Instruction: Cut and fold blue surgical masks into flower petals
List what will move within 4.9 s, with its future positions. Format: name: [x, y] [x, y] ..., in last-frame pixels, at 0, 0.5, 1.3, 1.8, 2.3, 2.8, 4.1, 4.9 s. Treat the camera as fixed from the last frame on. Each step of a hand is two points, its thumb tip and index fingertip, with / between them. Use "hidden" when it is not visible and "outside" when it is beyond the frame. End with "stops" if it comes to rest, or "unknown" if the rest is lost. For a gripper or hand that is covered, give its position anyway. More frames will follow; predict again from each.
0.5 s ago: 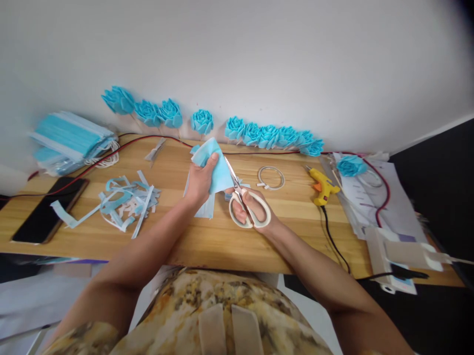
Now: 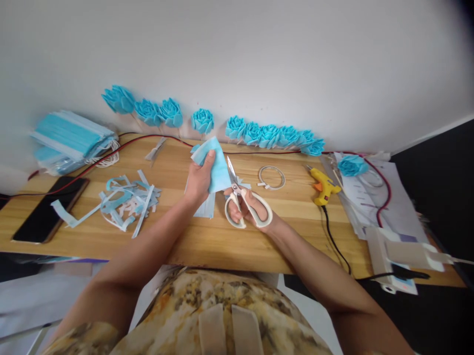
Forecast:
blue mask fabric sheet: [213, 165] [218, 167] [223, 171] stops
left hand: [214, 150]/[215, 155] [217, 152]/[218, 155] [223, 156]/[222, 161] [224, 156]/[221, 162] [224, 155]/[221, 162] [223, 155]/[220, 163] [228, 158]/[225, 162] [232, 160]/[228, 165]
right hand: [246, 190]/[226, 194] [248, 189]/[229, 183] [250, 187]/[227, 176] [252, 187]/[230, 175] [252, 188]/[230, 171] [250, 190]/[231, 170] [250, 187]/[231, 170] [251, 187]/[236, 167]

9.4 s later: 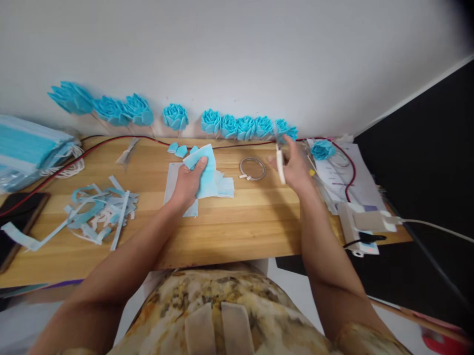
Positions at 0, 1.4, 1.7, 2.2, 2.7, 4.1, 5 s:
blue mask fabric sheet: [204, 169] [220, 156] [219, 156] [217, 159] [220, 160] [224, 158] [215, 176]
white pleated mask layer: hidden hidden hidden hidden [220, 149] [156, 171] [156, 171]
left hand: [207, 157]/[205, 160] [206, 158]/[204, 164] [204, 155]/[201, 161] [203, 154]/[201, 162] [202, 153]/[200, 161] [216, 172]/[226, 179] [221, 176]/[224, 176]

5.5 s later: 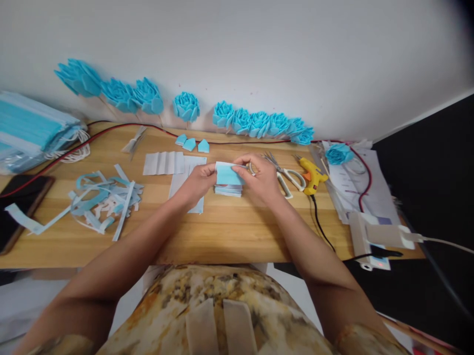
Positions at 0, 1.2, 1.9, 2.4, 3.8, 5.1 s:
blue mask fabric sheet: [227, 175] [230, 172] [235, 164] [232, 167] [234, 178] [238, 172]
left hand: [231, 173]/[234, 175] [225, 165]/[225, 164] [224, 166]/[222, 168] [229, 170]/[226, 168] [229, 175]/[228, 178] [229, 177]/[227, 180]
right hand: [233, 167]/[233, 166] [234, 168]/[235, 170] [226, 174]/[229, 158] [227, 173]/[232, 175] [235, 164]/[236, 169] [242, 158]/[242, 163]

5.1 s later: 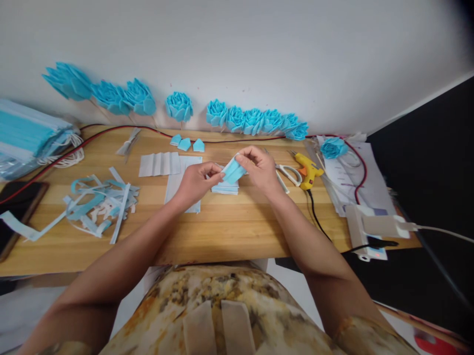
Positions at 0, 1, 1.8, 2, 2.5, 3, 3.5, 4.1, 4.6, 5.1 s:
blue mask fabric sheet: [233, 170] [223, 164] [227, 169] [227, 180] [234, 169] [233, 169] [232, 173] [225, 164] [220, 163] [219, 162]
left hand: [224, 175]/[223, 178] [218, 164]/[213, 168] [220, 168]/[217, 171] [223, 173]/[222, 175] [223, 175]/[221, 177] [223, 175]/[222, 178] [224, 171]/[223, 169] [221, 169]/[214, 172] [216, 163]/[208, 169] [215, 163]/[210, 164]
right hand: [236, 156]/[237, 161] [226, 170]/[224, 154] [222, 171]/[221, 154] [224, 167]/[224, 169] [239, 154]/[238, 158] [238, 155]/[237, 158] [234, 159]/[233, 163] [220, 173]/[220, 148] [231, 166]/[227, 145] [228, 168]/[224, 147]

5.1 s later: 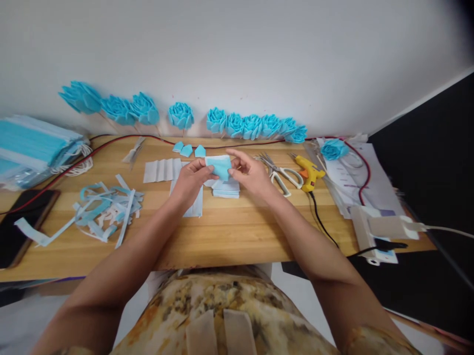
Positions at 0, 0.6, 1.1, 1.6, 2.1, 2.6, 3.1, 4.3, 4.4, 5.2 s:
left hand: [216, 167]/[211, 169] [219, 169]/[217, 168] [222, 172]/[218, 175] [222, 170]/[221, 170] [225, 175]/[223, 171] [220, 170]/[217, 165] [218, 168]/[215, 164] [225, 177]/[223, 175] stops
right hand: [229, 172]/[224, 152] [227, 173]/[221, 153] [225, 167]/[229, 172] [229, 164]/[228, 171] [228, 165]/[227, 173] [220, 174]/[219, 166] [224, 169]/[218, 162] [225, 168]/[223, 173] [225, 169]/[222, 174] [225, 168]/[230, 175]

